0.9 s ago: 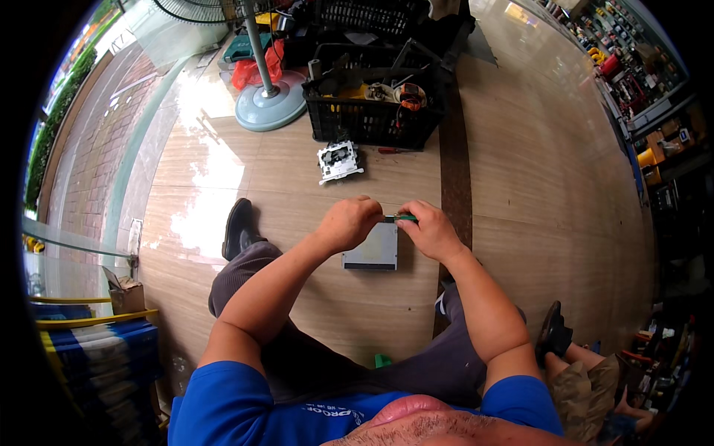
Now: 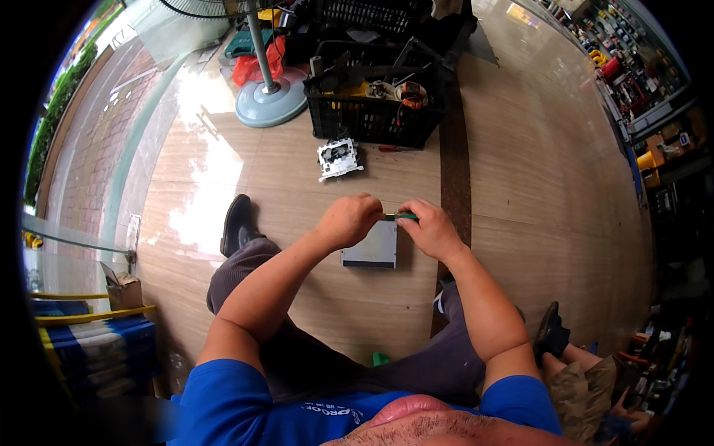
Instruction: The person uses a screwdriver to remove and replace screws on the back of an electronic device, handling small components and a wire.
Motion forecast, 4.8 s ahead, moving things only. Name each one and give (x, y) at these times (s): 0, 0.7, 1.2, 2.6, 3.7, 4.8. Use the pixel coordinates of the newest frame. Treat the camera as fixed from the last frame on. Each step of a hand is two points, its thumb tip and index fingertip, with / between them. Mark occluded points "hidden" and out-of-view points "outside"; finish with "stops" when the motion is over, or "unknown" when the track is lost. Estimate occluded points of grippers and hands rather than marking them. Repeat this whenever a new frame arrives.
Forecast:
green-handled screwdriver: (389, 216) (404, 218) (399, 222) (400, 234) (391, 232) hidden
left hand: (380, 215)/(375, 213) (180, 273)/(154, 205) (170, 280)/(145, 226) (176, 258)/(126, 215) (172, 308)/(102, 249) (400, 168)/(409, 175)
right hand: (401, 221)/(404, 212) (407, 224)/(411, 215) (406, 228)/(408, 219) (409, 238)/(411, 231) (399, 236)/(400, 228) (451, 296)/(452, 288)

